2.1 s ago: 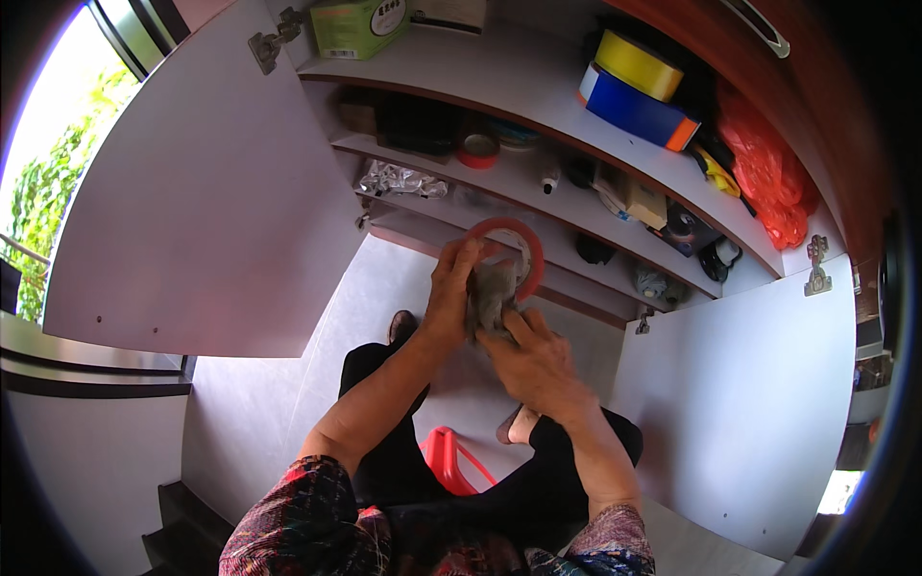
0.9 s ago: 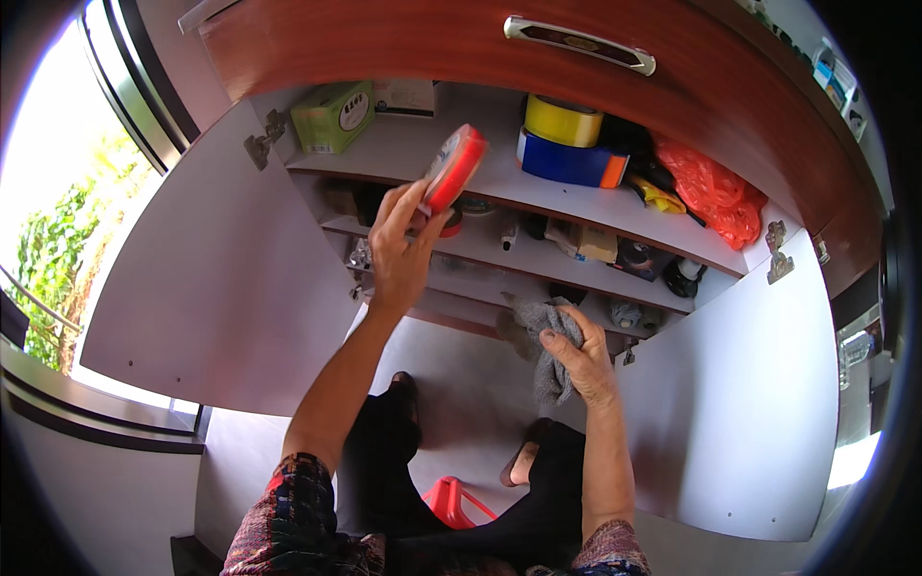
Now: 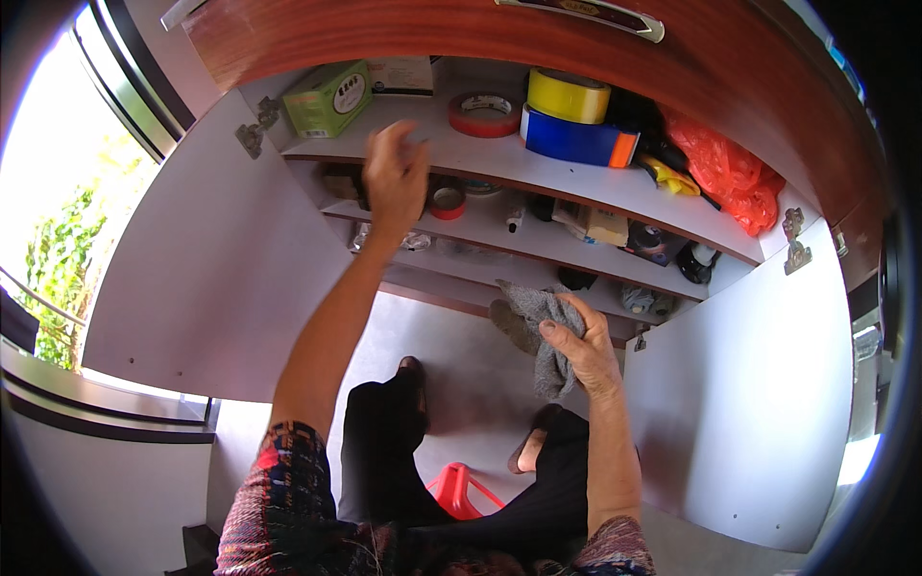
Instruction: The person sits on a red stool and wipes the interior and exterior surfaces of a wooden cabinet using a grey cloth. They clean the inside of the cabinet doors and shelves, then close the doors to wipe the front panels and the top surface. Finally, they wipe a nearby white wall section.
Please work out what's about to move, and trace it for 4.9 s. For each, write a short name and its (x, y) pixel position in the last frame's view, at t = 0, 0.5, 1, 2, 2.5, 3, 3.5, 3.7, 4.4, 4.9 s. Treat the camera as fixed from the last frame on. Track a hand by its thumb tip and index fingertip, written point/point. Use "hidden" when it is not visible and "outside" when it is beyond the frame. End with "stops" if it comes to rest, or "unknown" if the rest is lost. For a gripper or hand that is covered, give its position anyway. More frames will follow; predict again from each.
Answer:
grey cloth: (543, 334) (523, 340) (508, 347) (678, 542) (707, 537) (722, 543) (809, 415) (754, 372) (781, 278) (673, 373)
red-brown cabinet door with white inner face: (209, 266) (209, 266) (209, 266) (232, 289) (190, 335) (228, 298) (239, 303) (301, 310) stops
red-brown cabinet door with white inner face: (745, 389) (745, 389) (745, 389) (745, 389) (737, 390) (757, 408) (753, 410) (756, 396) stops
left hand: (428, 146)/(410, 125) (386, 198)/(386, 204) (387, 186)/(387, 193) (210, 386)/(187, 365) (203, 375)/(209, 368) (207, 367)/(205, 357) (229, 380)/(212, 377) (254, 406)/(237, 405) (542, 340)/(544, 332) (550, 358)/(550, 351)
right hand: (543, 325)/(543, 306) (520, 333)/(521, 317) (504, 343)/(506, 321) (693, 532)/(704, 521) (741, 515)/(751, 495) (747, 537)/(765, 533) (788, 429)/(804, 404) (728, 394)/(737, 373) (757, 306)/(762, 275) (650, 403)/(658, 386)

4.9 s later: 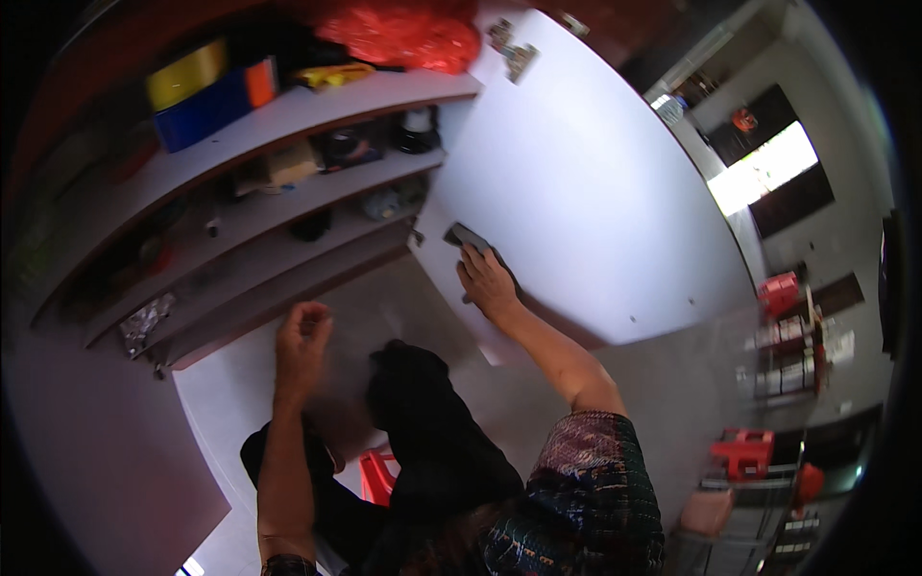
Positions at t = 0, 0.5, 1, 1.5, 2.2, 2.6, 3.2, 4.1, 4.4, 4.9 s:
grey cloth: (468, 242) (687, 263) (542, 282) (599, 200) (446, 211) (486, 319) (639, 144) (584, 103) (670, 226) (523, 116)
red-brown cabinet door with white inner face: (576, 202) (574, 219) (575, 217) (576, 222) (581, 206) (581, 200) (563, 211) (575, 216) stops
left hand: (327, 320)/(324, 313) (361, 312)/(358, 307) (380, 310)/(376, 304) (378, 313)/(372, 304) (377, 314)/(369, 304) (375, 318)/(369, 308) (362, 312)/(355, 303) (370, 317)/(362, 305) (373, 331)/(366, 316) (367, 334)/(359, 317)
right hand: (467, 282)/(462, 262) (684, 285)/(693, 248) (536, 316)/(532, 295) (599, 226)/(600, 196) (444, 247)/(441, 227) (491, 353)/(495, 335) (641, 183)/(626, 140) (620, 108)/(624, 73) (690, 236)/(701, 202) (517, 146)/(515, 122)

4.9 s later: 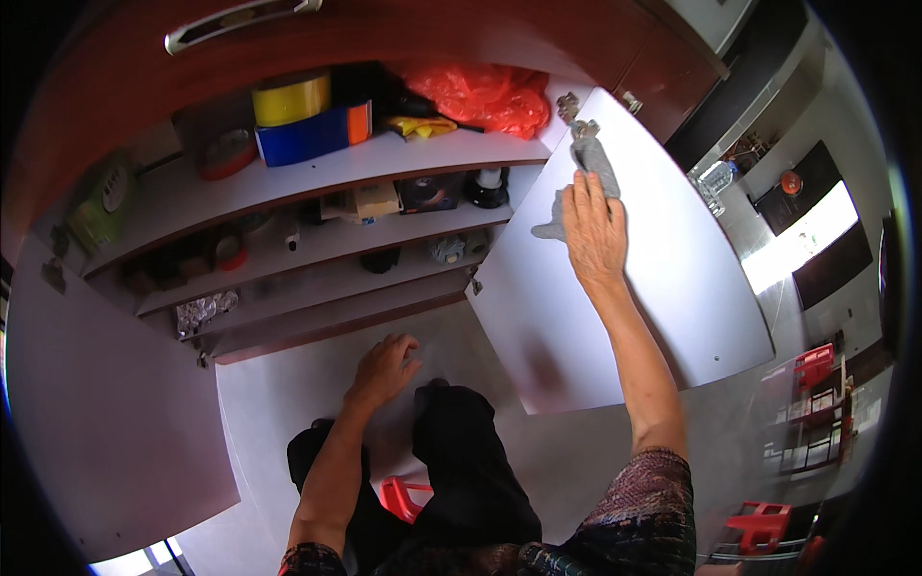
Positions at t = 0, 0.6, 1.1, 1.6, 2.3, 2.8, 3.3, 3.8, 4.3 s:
grey cloth: (582, 184) (487, 300) (529, 361) (703, 296) (742, 376) (503, 362) (549, 102) (342, 173) (462, 272)
red-brown cabinet door with white inner face: (622, 274) (631, 272) (612, 264) (605, 262) (604, 284) (546, 181) (408, 223) (435, 178) (399, 166)
left hand: (419, 364)/(414, 348) (421, 375)/(417, 358) (424, 384)/(419, 367) (395, 378)/(390, 363) (581, 429)/(581, 340) (501, 412)/(488, 357) (357, 269)/(315, 222) (306, 226)/(273, 181) (286, 195)/(247, 179)
right hand: (574, 211)/(574, 189) (486, 335)/(490, 319) (536, 404)/(538, 397) (710, 314)/(708, 284) (746, 386)/(766, 336) (520, 370)/(551, 305) (561, 121)/(594, 87) (328, 226)/(346, 160) (460, 267)/(475, 270)

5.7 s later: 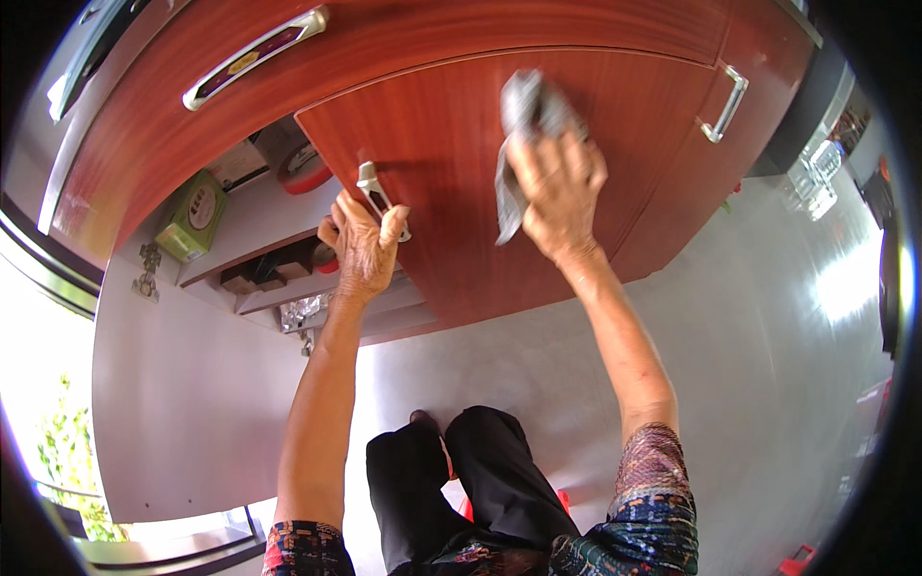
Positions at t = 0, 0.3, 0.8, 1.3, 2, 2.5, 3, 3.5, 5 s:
grey cloth: (530, 137) (306, 143) (647, 123) (558, 290) (467, 234) (549, 245) (111, 498) (114, 294) (322, 396)
red-brown cabinet door with white inner face: (187, 403) (187, 403) (187, 403) (187, 403) (187, 403) (187, 403) (169, 388) (184, 429) (162, 404)
red-brown cabinet door with white inner face: (497, 180) (535, 174) (502, 174) (477, 179) (498, 247) stops
left hand: (410, 209)/(364, 201) (413, 222)/(372, 195) (402, 209)/(342, 178) (392, 214)/(339, 186) (416, 287)/(360, 237) (151, 518)/(129, 541) (152, 510)/(145, 498) (160, 517)/(153, 509) (142, 544)/(136, 526)
right hand: (521, 174)/(513, 141) (343, 179)/(310, 159) (599, 140)/(636, 111) (576, 276)/(567, 276) (491, 217)/(484, 212) (560, 226)/(563, 210) (140, 506)/(117, 500) (119, 304)/(109, 282) (312, 381)/(315, 377)

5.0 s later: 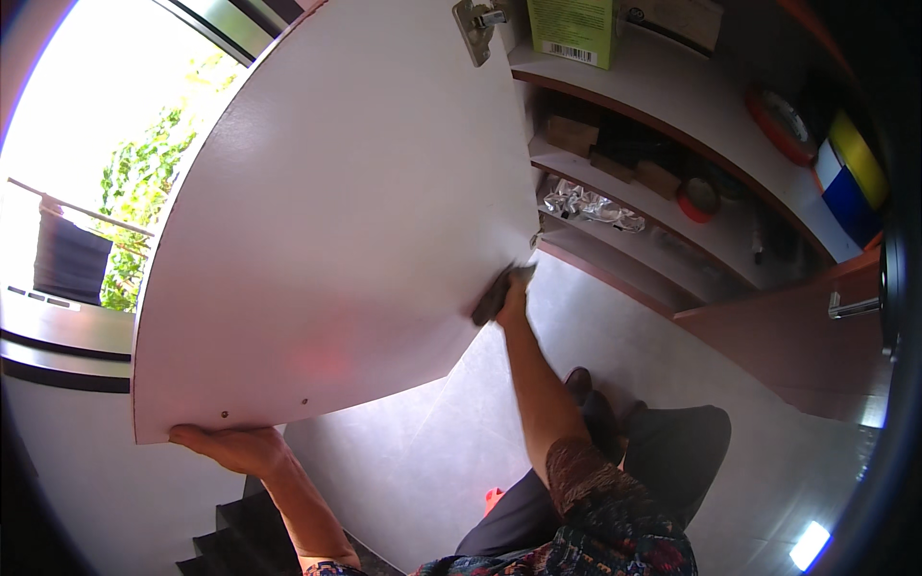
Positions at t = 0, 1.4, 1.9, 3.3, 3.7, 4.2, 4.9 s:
grey cloth: (500, 292) (450, 347) (201, 341) (453, 388) (511, 467) (707, 477) (725, 463)
red-brown cabinet door with white inner face: (339, 230) (324, 260) (370, 217) (388, 285) (454, 313) (677, 268) (682, 178)
left hand: (170, 436)/(168, 387) (185, 409)/(193, 365) (204, 394)/(210, 345) (268, 444)/(320, 380) (424, 549)/(399, 474) (758, 439)/(755, 399) (825, 247)/(816, 231)
right hand: (504, 272)/(503, 266) (464, 314)/(440, 321) (250, 396)/(204, 371) (444, 366)/(433, 353) (501, 467)/(495, 433) (726, 466)/(722, 440) (741, 460)/(751, 434)

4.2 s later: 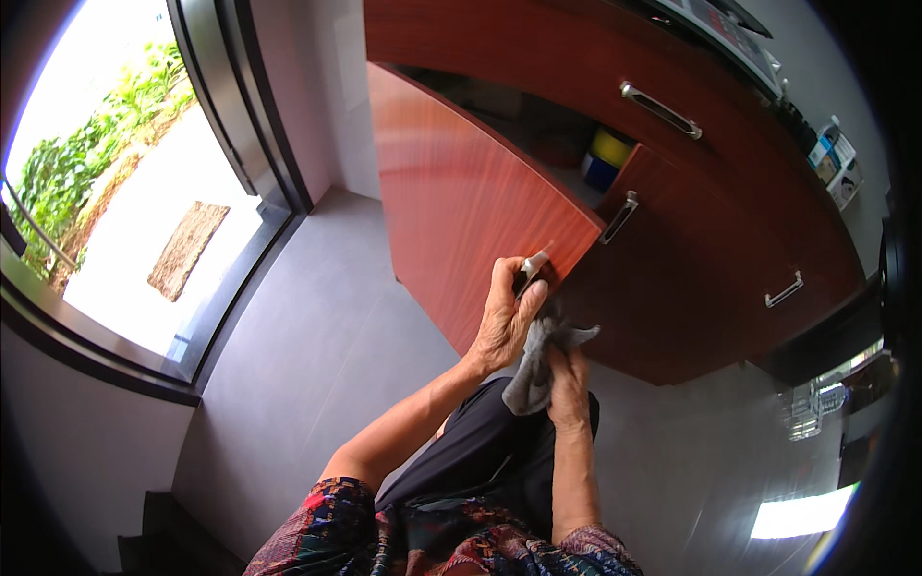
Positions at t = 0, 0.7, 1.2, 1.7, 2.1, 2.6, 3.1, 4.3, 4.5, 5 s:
grey cloth: (542, 360) (566, 370) (634, 171) (401, 82) (436, 27) (404, 22) (484, 75) (797, 250) (745, 197) (602, 285)
red-brown cabinet door with white inner face: (468, 216) (485, 189) (474, 182) stops
left hand: (542, 285)/(533, 269) (586, 204)/(580, 199) (536, 235)/(523, 221) (451, 262)/(448, 262) (440, 256)/(440, 257) (437, 252)/(435, 254) (445, 259)/(443, 261) (466, 274)/(462, 278) (463, 271)/(459, 273) (455, 265)/(452, 269)
right hand: (551, 344)/(541, 331) (578, 364)/(580, 346) (617, 196)/(643, 167) (408, 104)/(399, 83) (458, 49)/(445, 20) (422, 38)/(417, 12) (498, 92)/(479, 70) (775, 234)/(801, 248) (715, 204)/(748, 197) (595, 295)/(593, 275)

